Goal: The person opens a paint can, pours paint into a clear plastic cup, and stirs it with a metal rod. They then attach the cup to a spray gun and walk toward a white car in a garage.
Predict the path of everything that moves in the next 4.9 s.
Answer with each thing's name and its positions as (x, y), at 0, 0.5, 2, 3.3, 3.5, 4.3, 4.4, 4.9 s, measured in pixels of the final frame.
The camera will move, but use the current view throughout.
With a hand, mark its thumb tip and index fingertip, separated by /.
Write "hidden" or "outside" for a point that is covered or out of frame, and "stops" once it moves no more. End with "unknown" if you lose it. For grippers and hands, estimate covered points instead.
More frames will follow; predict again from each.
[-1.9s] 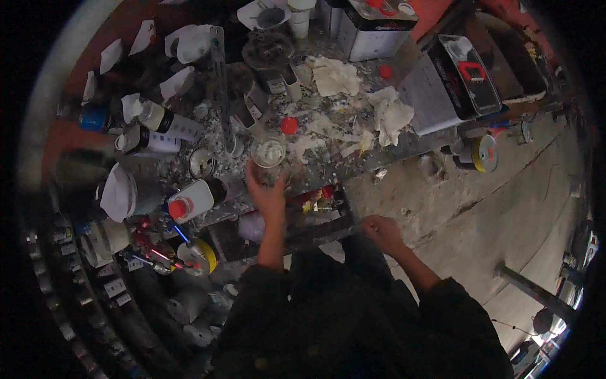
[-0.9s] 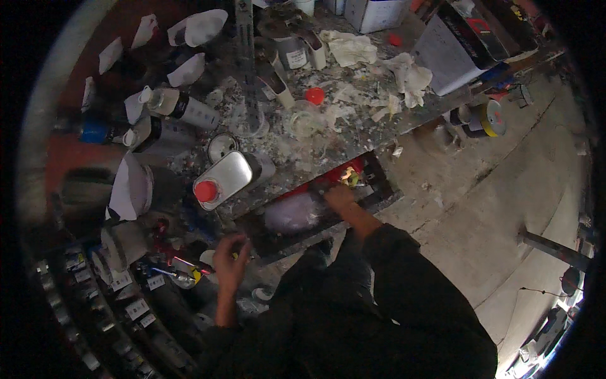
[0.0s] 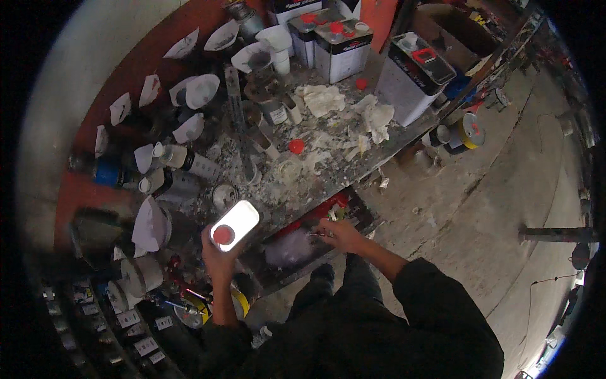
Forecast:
small rectangular metal can: (236, 226) (348, 156) (369, 124) (376, 138) (381, 137) (371, 133) (370, 132) (374, 135)
red screw cap: (223, 234) (336, 159) (368, 127) (371, 121) (376, 117) (371, 107) (374, 112) (380, 114)
flat brass wrench: (322, 234) (406, 197) (372, 158) (399, 157) (407, 137) (385, 129) (389, 133) (381, 136)
left hand: (242, 242)/(215, 226) (347, 181)/(316, 164) (360, 154)/(350, 124) (357, 148)/(366, 116) (380, 150)/(353, 106) (350, 149)/(353, 104) (348, 147)/(356, 105) (363, 133)/(362, 112)
right hand: (322, 239)/(322, 229) (404, 196)/(403, 188) (377, 152)/(373, 157) (399, 149)/(393, 158) (412, 140)/(406, 142) (393, 130)/(393, 140) (397, 132)/(397, 143) (388, 137)/(389, 148)

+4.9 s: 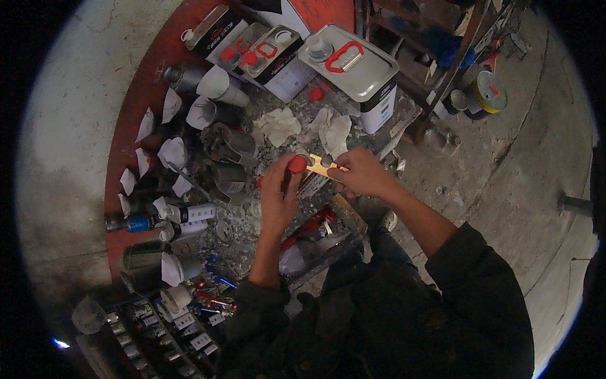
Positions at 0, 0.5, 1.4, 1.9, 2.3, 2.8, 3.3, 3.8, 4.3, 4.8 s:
clear plastic cup: (257, 210) (257, 210) (257, 210) (257, 210) (258, 210) (257, 214) (216, 233) (150, 222) (88, 239) (78, 247)
small rectangular metal can: (309, 177) (313, 170) (298, 179) (298, 179) (298, 179) (296, 174) (301, 166) (318, 197) (182, 331) hidden
red screw cap: (297, 164) (296, 162) (258, 252) (245, 244) (241, 242) (241, 242) (241, 242) hidden hidden hidden
flat brass wrench: (327, 168) (343, 165) (337, 70) (348, 68) stops
left hand: (299, 176)/(292, 155) (298, 173)/(287, 153) (258, 258)/(266, 244) (255, 245)/(243, 240) (280, 216)/(260, 212) (283, 210)/(260, 200) (250, 229)/(220, 210) (182, 229)/(157, 184) (116, 262)/(88, 187) (86, 272)/(70, 188)
right hand: (330, 171)/(337, 179) (344, 163)/(349, 172) (359, 49)/(347, 34) (383, 164)/(382, 154) (313, 183)/(341, 171) (312, 174)/(342, 137) (310, 180)/(332, 151) (346, 200)/(366, 144) (334, 270)/(323, 101) unknown

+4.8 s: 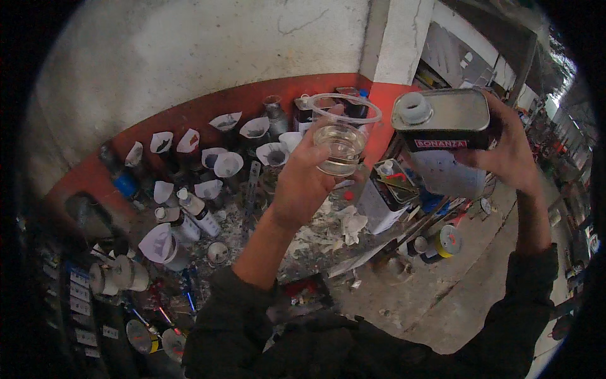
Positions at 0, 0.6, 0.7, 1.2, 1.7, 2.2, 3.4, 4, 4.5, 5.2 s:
clear plastic cup: (342, 135) (348, 129) (348, 130) (345, 133) (341, 134) (340, 132) (342, 132) (336, 151) (263, 212) (256, 256)
small rectangular metal can: (445, 139) (447, 110) (448, 110) (445, 102) (442, 94) (439, 88) (439, 88) (422, 130) (332, 220) (327, 225)
left hand: (323, 145)/(339, 111) (329, 138)/(348, 105) (330, 137)/(348, 106) (328, 142)/(351, 106) (322, 142)/(345, 108) (317, 140)/(345, 106) (321, 141)/(349, 106) (316, 163)/(340, 131) (269, 240)/(261, 200) (268, 282)/(244, 248)
right hand: (462, 163)/(462, 95) (462, 137)/(445, 59) (463, 136)/(443, 60) (470, 124)/(448, 44) (473, 119)/(431, 36) (473, 111)/(429, 32) (466, 111)/(423, 35) (440, 148)/(416, 88) (334, 228)/(349, 207) (406, 188)/(407, 179)

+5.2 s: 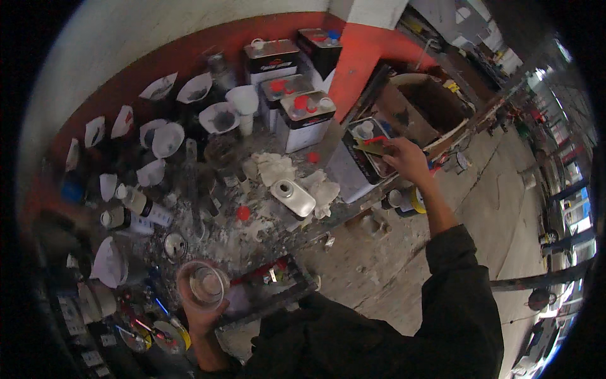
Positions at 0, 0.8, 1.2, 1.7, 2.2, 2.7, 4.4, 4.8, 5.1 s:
clear plastic cup: (204, 285) (197, 311) (189, 323) (189, 324) (186, 323) (180, 337) (188, 304) stops
red screw cap: hidden (195, 264) (195, 264) (195, 264) (195, 264) (193, 266) (289, 186) (288, 187) (295, 180)
red screw cap: (242, 213) (242, 213) (243, 228) (245, 249) (252, 241) hidden (230, 211) stops
flat brass wrench: (373, 149) (259, 258) hidden hidden hidden hidden hidden hidden hidden
left hand: (228, 299)/(193, 261) (221, 324)/(184, 294) (212, 329)/(178, 302) (212, 333)/(181, 306) (207, 331)/(177, 304) (199, 343)/(169, 319) (208, 316)/(182, 287) stops
right hand: (387, 154)/(389, 142) (273, 263)/(272, 254) (244, 217)/(250, 210) (254, 251)/(245, 237) (254, 245)/(256, 234) (209, 274)/(202, 261) (305, 188)/(296, 177) (305, 190)/(294, 180) (299, 186)/(305, 178)

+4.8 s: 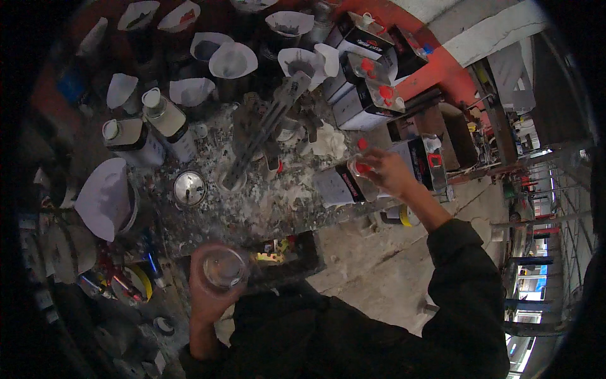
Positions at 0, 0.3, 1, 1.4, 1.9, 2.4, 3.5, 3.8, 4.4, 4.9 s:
clear plastic cup: (223, 268) (221, 272) (201, 275) (204, 268) (198, 264) (211, 253) (270, 272) (249, 273) (193, 280) (197, 268)
small rectangular metal can: (347, 183) (347, 183) (347, 183) (347, 183) (347, 183) (356, 176) (417, 53) (426, 31) (427, 25) (427, 25)
red screw cap: (363, 168) (366, 162) (362, 170) (362, 171) (362, 169) (374, 153) hidden hidden (441, 6) (441, 6)
long metal stirring ruler: (267, 127) (267, 127) (267, 127) (267, 127) (267, 127) (267, 127) (267, 127) (267, 127) (267, 127) (254, 143)
left hand: (242, 281)/(219, 248) (240, 287)/(215, 249) (226, 286)/(195, 252) (227, 281)/(199, 246) (221, 278)/(193, 242) (232, 263)/(202, 229) (303, 266)/(246, 260) (283, 269)/(228, 258) (218, 292)/(181, 258) (220, 282)/(185, 246)
right hand: (366, 174)/(360, 161) (359, 168)/(364, 162) (366, 166)/(369, 160) (362, 169)/(376, 172) (361, 176)/(367, 164) (367, 183)/(380, 160) unknown

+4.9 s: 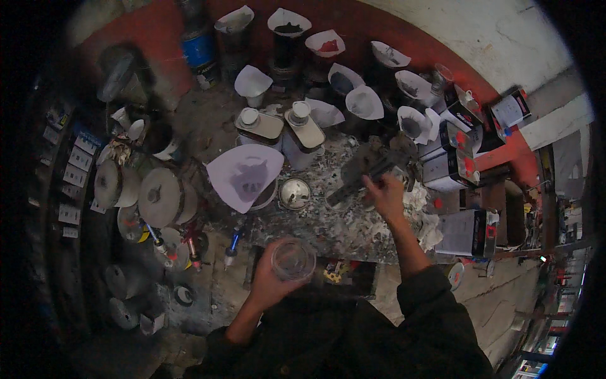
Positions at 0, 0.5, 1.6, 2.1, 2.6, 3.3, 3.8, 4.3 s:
clear plastic cup: (293, 261) (311, 237) (343, 228) (346, 232) (350, 233) (365, 241) (366, 242) (343, 229)
long metal stirring ruler: (369, 178) (405, 185) (443, 218) (458, 227) (463, 228) (462, 238) (465, 246) (436, 217)
left hand: (308, 277)/(288, 239) (324, 252)/(308, 218) (357, 246)/(346, 206) (361, 251)/(347, 210) (363, 251)/(349, 211) (372, 260)/(368, 219) (369, 260)/(369, 221) (355, 245)/(342, 204)
right hand: (369, 177)/(374, 182) (403, 184)/(399, 190) (405, 232)/(406, 222) (414, 236)/(412, 217) (421, 238)/(419, 217) (425, 245)/(422, 228) (428, 256)/(425, 240) (408, 248)/(418, 243)

